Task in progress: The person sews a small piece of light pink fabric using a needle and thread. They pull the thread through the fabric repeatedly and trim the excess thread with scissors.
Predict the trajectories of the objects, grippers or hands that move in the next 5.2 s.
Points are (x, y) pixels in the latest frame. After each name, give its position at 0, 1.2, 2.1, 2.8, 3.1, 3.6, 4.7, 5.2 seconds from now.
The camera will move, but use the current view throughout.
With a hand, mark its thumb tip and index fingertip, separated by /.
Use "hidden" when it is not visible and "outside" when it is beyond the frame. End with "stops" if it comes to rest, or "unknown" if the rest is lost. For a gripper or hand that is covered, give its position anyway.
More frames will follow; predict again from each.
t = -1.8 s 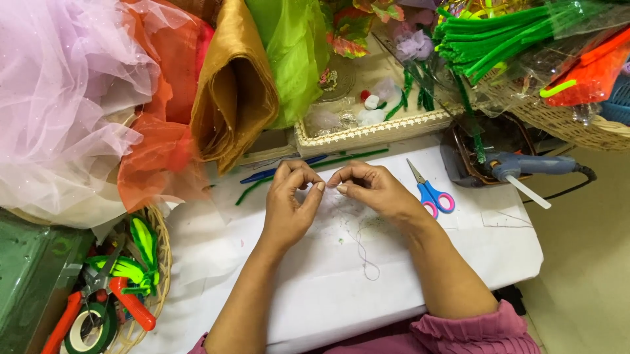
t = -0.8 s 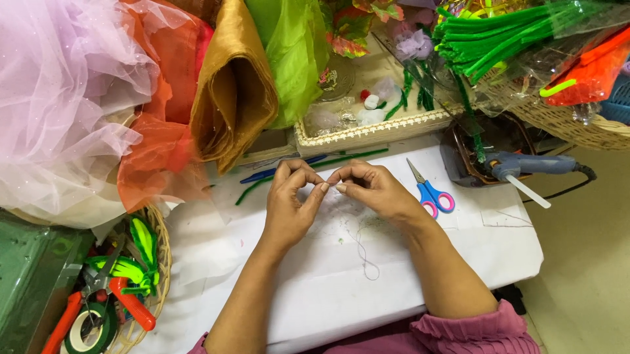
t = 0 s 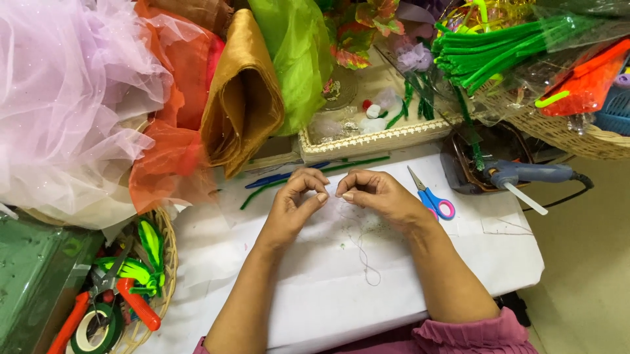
left hand: (326, 194)/(323, 196) (326, 187)/(328, 192) (332, 190)/(332, 193) (327, 191)/(328, 195) (336, 205)/(331, 201) (334, 205)/(327, 203) (333, 195)/(332, 188) (329, 191)/(326, 195)

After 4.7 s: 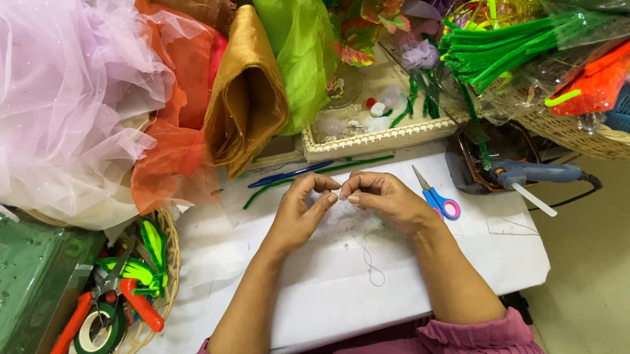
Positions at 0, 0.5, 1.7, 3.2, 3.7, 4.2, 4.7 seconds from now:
small light pink fabric piece: (340, 208) (339, 206) (340, 207) (317, 190) (316, 187) (314, 188) (319, 189)
sewing needle with thread: (343, 198) (340, 194) (339, 195) (620, 332) (590, 321) (604, 237) (521, 220)
left hand: (338, 196)/(337, 188) (334, 192)/(331, 196) (336, 196)/(332, 199) (308, 181)/(309, 182) (306, 180)/(309, 177) (305, 179)/(307, 180) (315, 183)/(314, 185)
right hand: (347, 200)/(345, 199) (344, 198)/(340, 196) (340, 197)/(345, 184) (554, 350)/(569, 338) (542, 307)/(525, 324) (612, 302)/(590, 299) (462, 272)/(452, 256)

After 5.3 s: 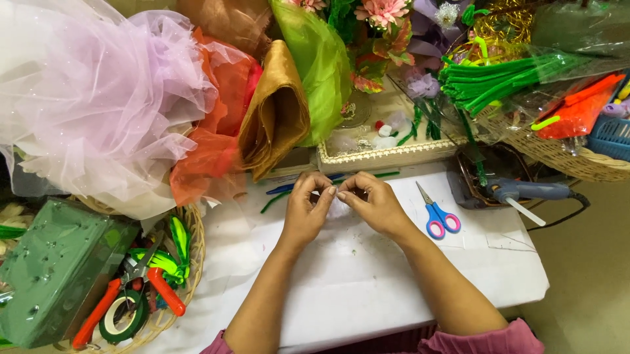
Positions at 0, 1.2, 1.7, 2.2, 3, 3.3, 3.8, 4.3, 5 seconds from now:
sewing needle with thread: (337, 188) (340, 178) (346, 176) (348, 178) (359, 179) (350, 189) stops
left hand: (332, 188)/(330, 192) (337, 204)/(334, 199) (338, 198)/(339, 198) (342, 208)/(338, 204) (331, 196)/(332, 193) (332, 195)/(335, 194) (333, 194)/(336, 195) (330, 195)/(330, 194) (329, 192)/(332, 192)
right hand: (340, 194)/(341, 191) (341, 191)/(340, 192) (346, 193)/(346, 194) (347, 193)/(349, 197) (366, 183)/(361, 168) (361, 188)/(355, 186) (358, 193)/(350, 191) stops

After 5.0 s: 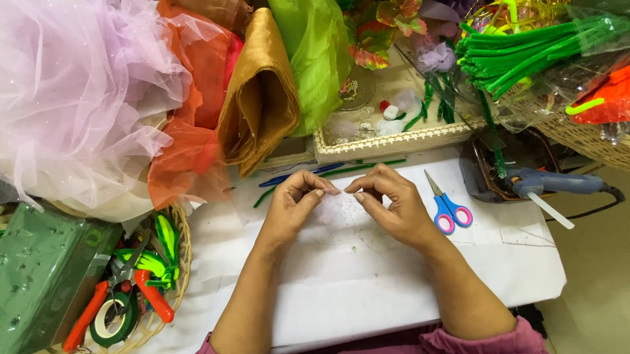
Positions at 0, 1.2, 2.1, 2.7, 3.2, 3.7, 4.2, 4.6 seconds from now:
small light pink fabric piece: (329, 207) (324, 211) (334, 208) (334, 209) (336, 207) (340, 205) (339, 213) (340, 215)
sewing needle with thread: (344, 192) (360, 170) (341, 196) (340, 197) (340, 195) (342, 193) (341, 201) (342, 202)
left hand: (325, 191)/(327, 190) (327, 193)/(321, 192) (330, 197)/(330, 196) (330, 195)/(332, 195) (333, 195)/(334, 194) (333, 195)/(332, 193) stops
right hand: (357, 194)/(348, 190) (359, 187)/(356, 186) (353, 197)/(347, 193) (352, 199)/(344, 194) (353, 198)/(345, 193) (350, 198)/(333, 181) (351, 201)/(339, 198) (351, 203)/(341, 200)

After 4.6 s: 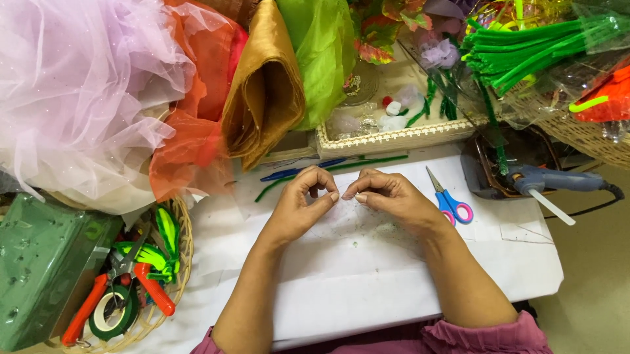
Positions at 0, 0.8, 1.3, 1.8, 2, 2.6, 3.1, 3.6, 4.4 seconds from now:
small light pink fabric piece: (344, 209) (343, 206) (346, 208) (353, 211) (351, 214) (347, 214) (348, 213) (351, 212) (358, 216)
left hand: (338, 194)/(333, 193) (336, 192)/(334, 190) (331, 187)/(342, 192) (345, 202)/(347, 197) (343, 202)/(345, 198) (341, 201)/(344, 198) (341, 198)/(342, 194) (345, 199)/(343, 198) (349, 204)/(351, 198)
right hand: (355, 197)/(346, 195) (353, 196)/(345, 193) (356, 196)/(351, 195) (361, 197)/(355, 194) (360, 199)/(355, 196) (361, 199)/(355, 197) (361, 201)/(356, 199) stops

